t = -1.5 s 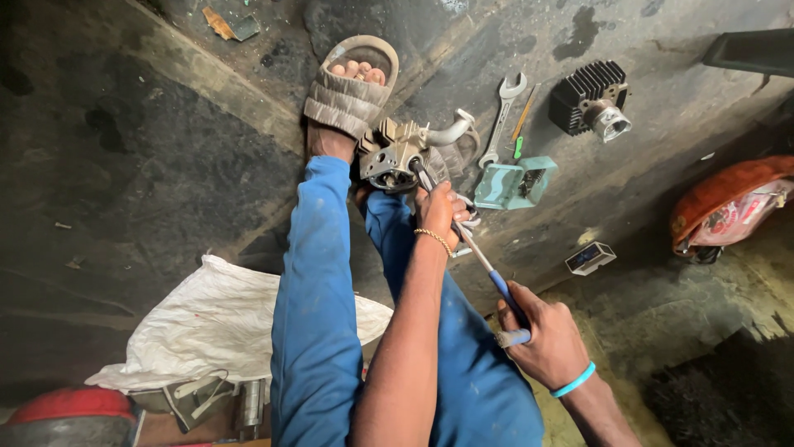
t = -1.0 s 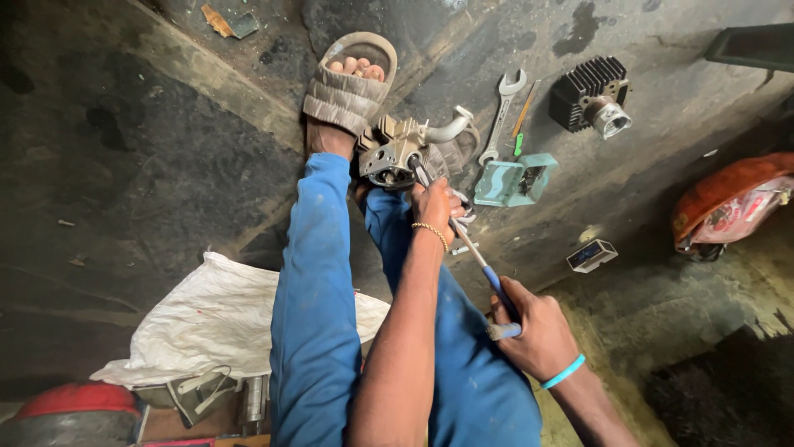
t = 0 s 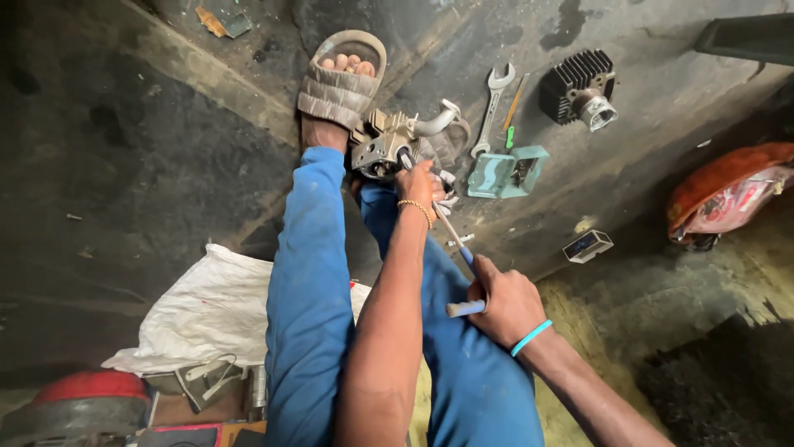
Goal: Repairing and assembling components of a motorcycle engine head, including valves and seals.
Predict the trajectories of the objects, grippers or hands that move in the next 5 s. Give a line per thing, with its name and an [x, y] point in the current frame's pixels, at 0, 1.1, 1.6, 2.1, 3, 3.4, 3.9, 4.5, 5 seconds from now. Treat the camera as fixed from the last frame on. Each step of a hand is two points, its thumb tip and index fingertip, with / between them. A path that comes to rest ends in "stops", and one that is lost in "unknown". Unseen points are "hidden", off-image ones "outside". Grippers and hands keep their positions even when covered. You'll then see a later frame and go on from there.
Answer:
T-handle socket wrench with blue grip: [454, 235] [445, 230] [435, 225] [437, 223] [441, 218] [441, 222] [455, 226] [506, 229] [511, 246]
black and white striped cloth: [445, 190] [439, 172] [432, 176] [431, 170] [431, 167] [430, 162] [410, 167] [448, 188] [456, 195]
left hand: [428, 162]/[424, 169] [422, 152]/[418, 160] [414, 148]/[413, 149] [411, 145]/[413, 149] [412, 144]/[403, 142] [414, 145]/[405, 126] [459, 173]/[457, 144] [504, 233]/[516, 214] [511, 252]/[529, 237]
right hand: [464, 294]/[480, 278] [465, 285]/[459, 273] [454, 273]/[453, 256] [455, 275]/[450, 273] [466, 273]/[462, 259] [465, 275]/[466, 258] [464, 283]/[467, 236] [544, 235]/[548, 211] [540, 258]/[547, 244]

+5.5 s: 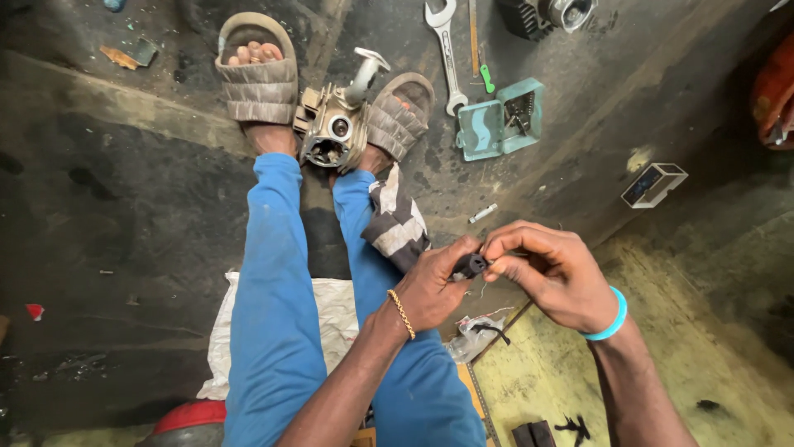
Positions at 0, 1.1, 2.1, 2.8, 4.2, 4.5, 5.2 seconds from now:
T-handle socket wrench with blue grip: [471, 266] hidden hidden hidden hidden [513, 279] outside
black and white striped cloth: [396, 223] [441, 286] [441, 255] [449, 262] [440, 255] [418, 237] hidden
left hand: [472, 278]/[483, 248] [497, 389]/[503, 377] [485, 352]/[495, 344] [437, 324]/[452, 314] [523, 350]/[549, 329] [507, 286]/[521, 272] unknown
right hand: [496, 267]/[492, 259] [399, 169]/[394, 164] [372, 137]/[397, 121] [375, 140]/[396, 122] [387, 133]/[391, 122] [513, 189]/[520, 192] outside

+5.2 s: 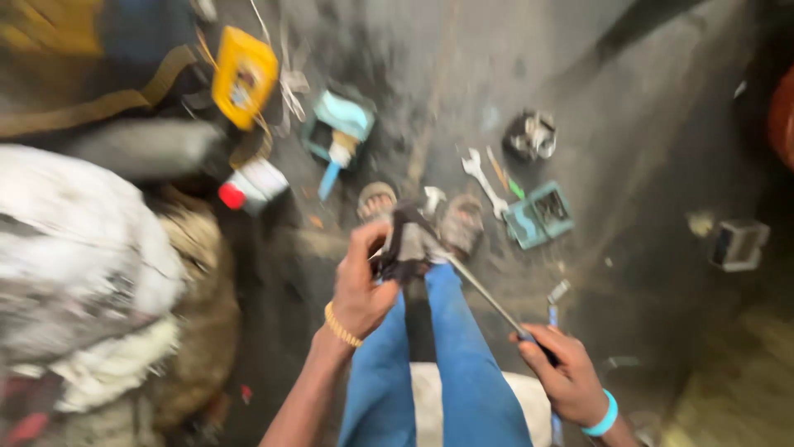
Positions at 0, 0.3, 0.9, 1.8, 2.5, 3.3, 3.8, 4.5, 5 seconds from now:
T-handle socket wrench with blue grip: [486, 296] [493, 288] [462, 293] [544, 188] [518, 234] [466, 195] [633, 208] [433, 356] [480, 309]
black and white striped cloth: [407, 246] [330, 323] [122, 418] [348, 409] [364, 348] [342, 270] [376, 296] [248, 310] outside
left hand: [411, 271]/[387, 220] [145, 407]/[96, 362] outside outside [199, 430]/[238, 380] outside/[271, 352] [274, 324]/[269, 309] [350, 349]/[324, 317] outside
right hand: [521, 344]/[514, 334] [544, 376]/[532, 349] [547, 391]/[542, 370] [471, 360]/[456, 332] [481, 337]/[477, 321] [434, 280]/[426, 212] [505, 308]/[507, 290] [484, 400]/[459, 383] [473, 375]/[457, 366]

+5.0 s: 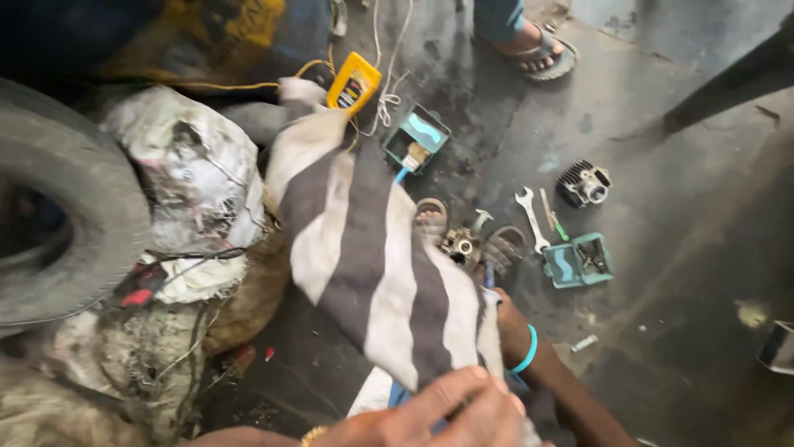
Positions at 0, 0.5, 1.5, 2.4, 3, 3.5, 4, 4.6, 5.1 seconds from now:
T-handle socket wrench with blue grip: [490, 276] [492, 342] [501, 343] [494, 299] [489, 297] [486, 296] [489, 297] stops
black and white striped cloth: [378, 261] [422, 249] [503, 322] [515, 301] [508, 301] [503, 297] [505, 299] [508, 304] [509, 308]
left hand: [476, 392]/[509, 389] [503, 403]/[488, 338] [481, 282]/[478, 282] [490, 275]/[474, 285] [485, 277]/[475, 281] [483, 277]/[478, 278] [485, 278]/[479, 278] [487, 283]/[483, 284] [486, 288]/[483, 290]
right hand: [471, 326]/[461, 313] [479, 340]/[468, 329] [522, 396]/[510, 352] [480, 291]/[483, 290] stops

